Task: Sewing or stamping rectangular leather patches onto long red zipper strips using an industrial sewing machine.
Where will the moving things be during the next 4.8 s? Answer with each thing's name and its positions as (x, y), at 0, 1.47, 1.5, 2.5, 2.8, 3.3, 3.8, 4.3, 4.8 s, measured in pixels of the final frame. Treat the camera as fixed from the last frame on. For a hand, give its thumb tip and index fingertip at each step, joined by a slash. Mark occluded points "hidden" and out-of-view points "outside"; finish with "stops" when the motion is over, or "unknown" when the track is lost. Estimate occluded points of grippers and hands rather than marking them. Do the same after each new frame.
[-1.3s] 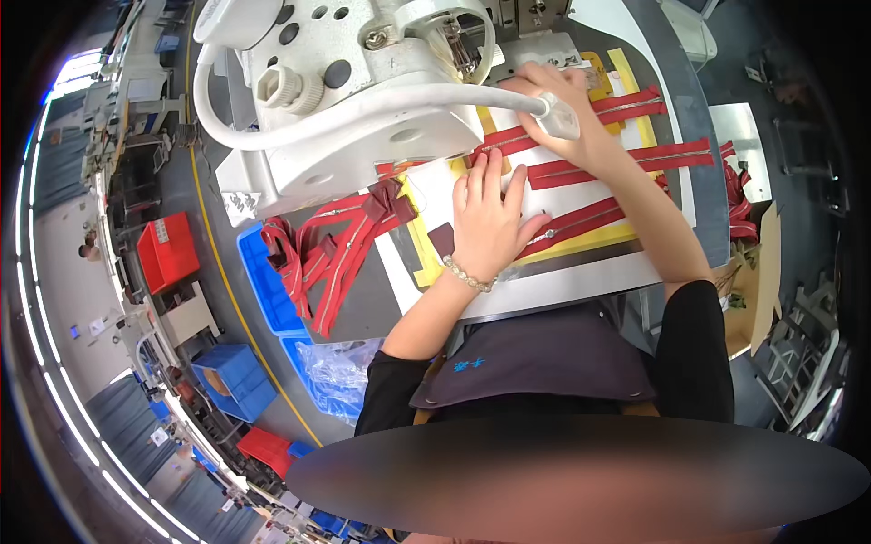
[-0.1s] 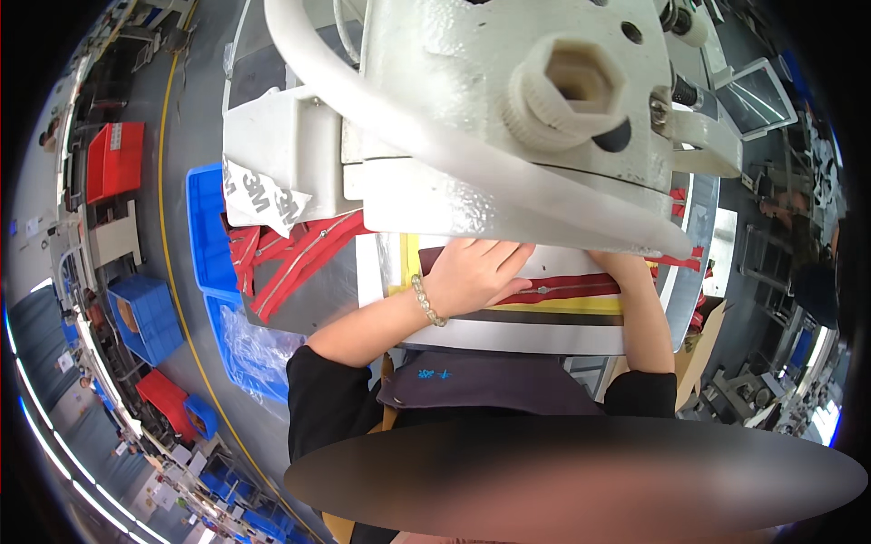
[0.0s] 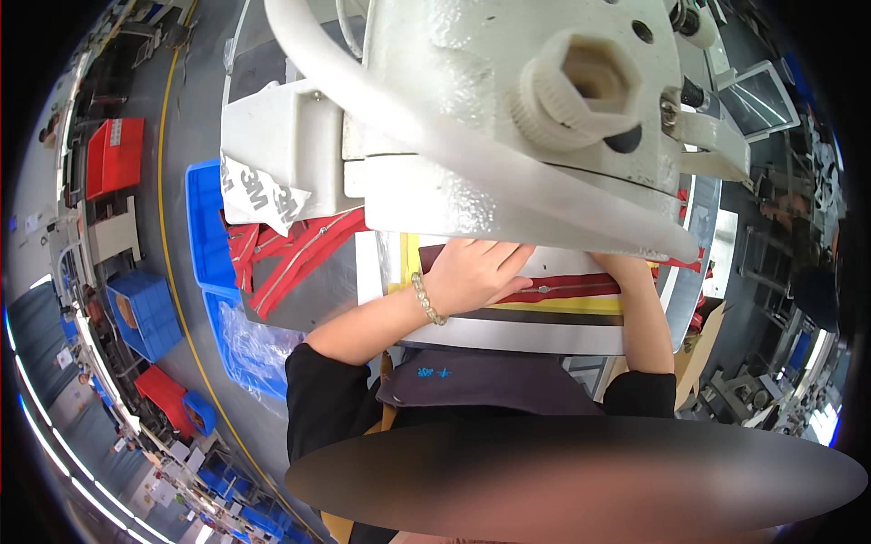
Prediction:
left hand: (525, 281)/(528, 242) (507, 283)/(517, 250) (507, 283)/(518, 251) (458, 233)/(478, 221) (476, 241)/(494, 227) (505, 256)/(520, 239) (527, 268)/(538, 248) (516, 271)/(524, 247) (501, 271)/(523, 244)
right hand: (572, 219)/(559, 190) (557, 232)/(547, 200) (558, 232)/(548, 200) (569, 218)/(552, 189) (574, 217)/(556, 191) (579, 214)/(558, 189) (581, 213)/(560, 187) (570, 227)/(557, 192) (561, 227)/(552, 194)

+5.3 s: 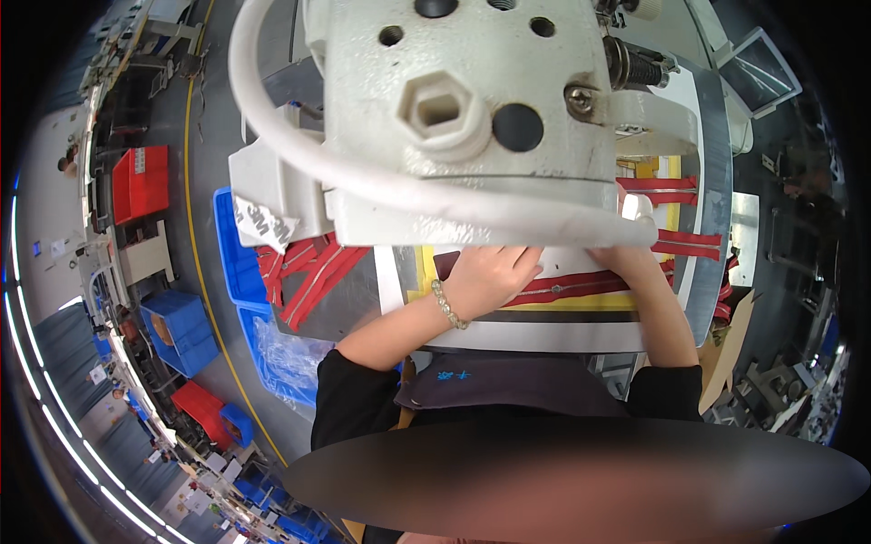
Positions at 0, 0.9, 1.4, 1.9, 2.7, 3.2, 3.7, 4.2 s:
left hand: (530, 271)/(537, 245) (505, 224)/(505, 196) (494, 217)/(510, 190) (493, 216)/(506, 190) (490, 211)/(504, 189) (487, 209)/(505, 191) (486, 207)/(514, 190) (495, 218)/(519, 191)
right hand: (575, 218)/(559, 192) (546, 220)/(539, 202) (548, 217)/(540, 202) (548, 219)/(540, 201) (549, 218)/(540, 202) (548, 218)/(539, 201) (547, 218)/(540, 201) (535, 220)/(527, 197)

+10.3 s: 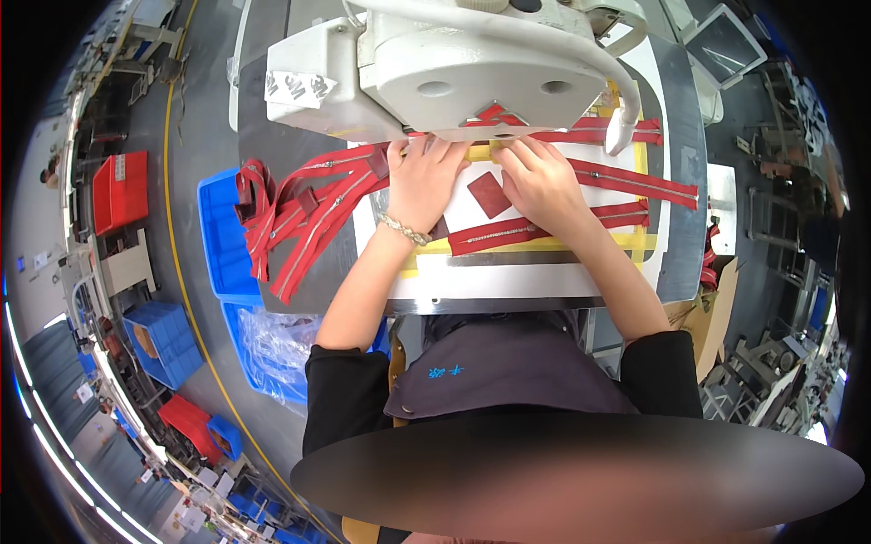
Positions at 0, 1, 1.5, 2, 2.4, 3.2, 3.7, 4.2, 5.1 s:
red zipper strip with leather end patch: (574, 132) (574, 132) (574, 132) (574, 132) (574, 132) (567, 146) (570, 147) (571, 162) (569, 189)
left hand: (463, 162)/(467, 136) (476, 153)/(454, 137) (473, 175)/(453, 120) (479, 179)/(452, 125) (480, 180)/(453, 122) (468, 152)/(456, 152) (464, 149)/(455, 154) (463, 151)/(453, 151) (486, 174)/(491, 159)
right hand: (513, 172)/(502, 156) (520, 157)/(510, 145) (519, 178)/(510, 165) (516, 173)/(520, 162) (521, 106)/(539, 78) (520, 137)/(530, 146) (512, 143)/(524, 144) (503, 150)/(511, 148) (509, 174)/(516, 179)

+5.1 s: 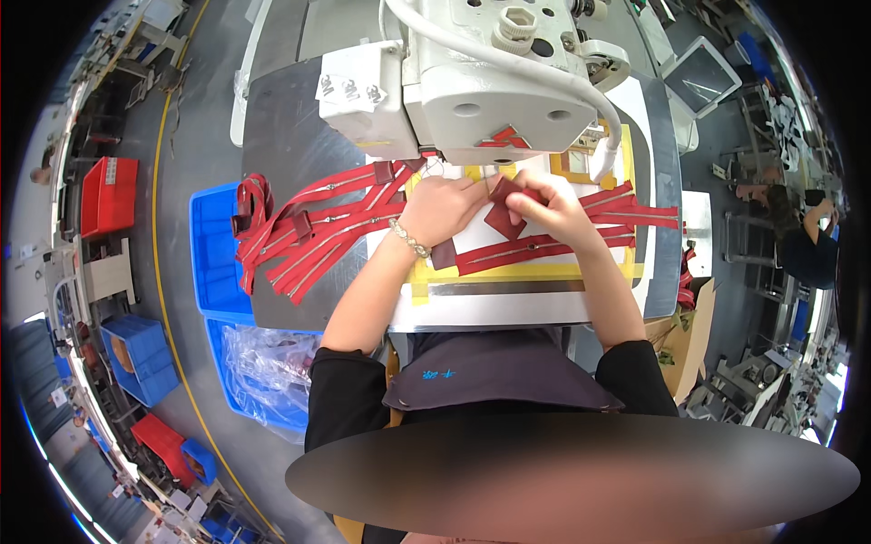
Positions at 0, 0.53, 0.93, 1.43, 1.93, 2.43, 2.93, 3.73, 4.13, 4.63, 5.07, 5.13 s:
red zipper strip with leather end patch: (572, 207) (562, 228) (543, 234) (535, 241) (537, 241) (525, 237) (504, 239) (359, 246) stops
dark red rectangular leather patch: (444, 253) (444, 253) (444, 253) (444, 253) (444, 253) (444, 253) (444, 253) (444, 253) (442, 246) (449, 225) (497, 200) (496, 199)
left hand: (484, 201)/(489, 186) (472, 212)/(501, 194) (452, 186)/(456, 200) (471, 194)/(456, 208) (474, 194)/(454, 206) (472, 183)/(449, 196) (462, 176)/(450, 190) (381, 173)/(369, 155) (437, 246)/(440, 213) (445, 238)/(445, 224) (486, 228)/(495, 219) (485, 226)/(492, 217)
right hand: (508, 199)/(514, 204) (502, 233)/(514, 242) (479, 218)/(479, 231) (479, 216)/(480, 233) (477, 222)/(473, 231) (509, 227)/(496, 196) (538, 289)/(512, 283) (426, 363)/(387, 342) (473, 364)/(432, 345) (489, 275)/(473, 283) (507, 201)/(507, 206) (505, 201)/(505, 205)

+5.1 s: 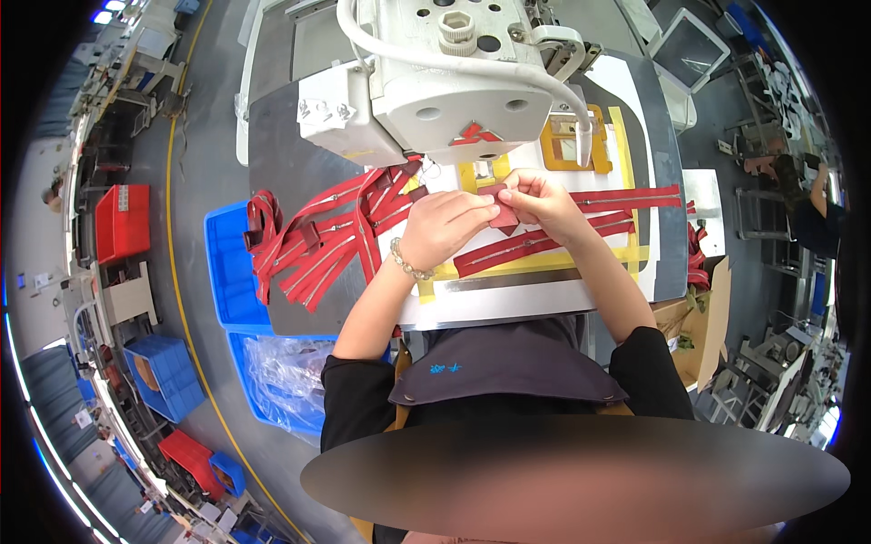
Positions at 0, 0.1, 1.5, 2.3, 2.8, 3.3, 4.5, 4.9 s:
dark red rectangular leather patch: (491, 193) (491, 193) (477, 196) stops
left hand: (485, 222)/(492, 212) (485, 220)/(490, 210) (474, 205)/(461, 209) (475, 204)/(462, 213) (476, 203)/(454, 215) (475, 204)/(458, 214) (480, 222)/(472, 223) (479, 220)/(472, 228)
right hand: (503, 194)/(504, 199) (501, 194)/(502, 198) (483, 208)/(486, 207) (488, 206)/(489, 208) (486, 207)/(485, 207) (484, 208)/(484, 210) (486, 217)/(492, 218) (488, 205)/(493, 209)

